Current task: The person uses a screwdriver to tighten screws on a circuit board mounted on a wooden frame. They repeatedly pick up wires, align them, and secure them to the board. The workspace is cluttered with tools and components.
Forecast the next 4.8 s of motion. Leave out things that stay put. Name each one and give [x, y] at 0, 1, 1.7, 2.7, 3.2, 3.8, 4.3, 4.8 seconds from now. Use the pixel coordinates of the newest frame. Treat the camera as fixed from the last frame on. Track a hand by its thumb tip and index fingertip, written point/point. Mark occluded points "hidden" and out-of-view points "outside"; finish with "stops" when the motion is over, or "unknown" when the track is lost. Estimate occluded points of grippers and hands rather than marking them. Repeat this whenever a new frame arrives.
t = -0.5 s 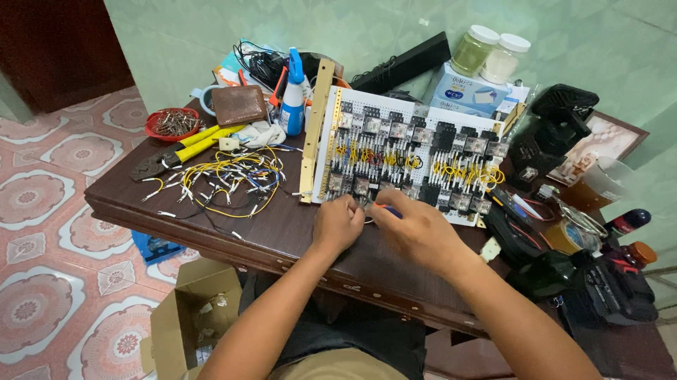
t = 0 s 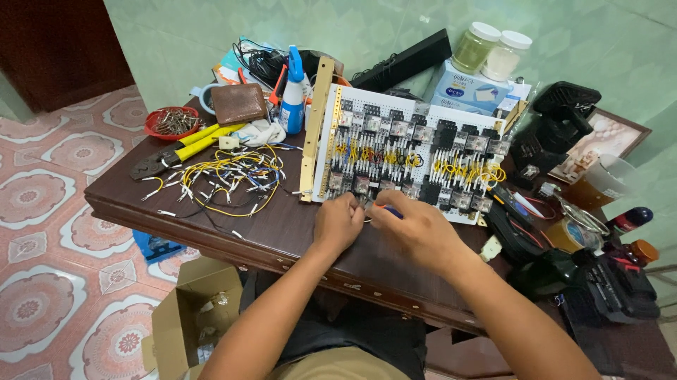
right hand: [387, 222]/[373, 213] [380, 223]/[371, 214] [384, 216]/[373, 212] [379, 225]/[375, 211] [375, 223]/[384, 209] [380, 220]/[391, 211] [379, 226]/[388, 213] [383, 225]/[388, 216]

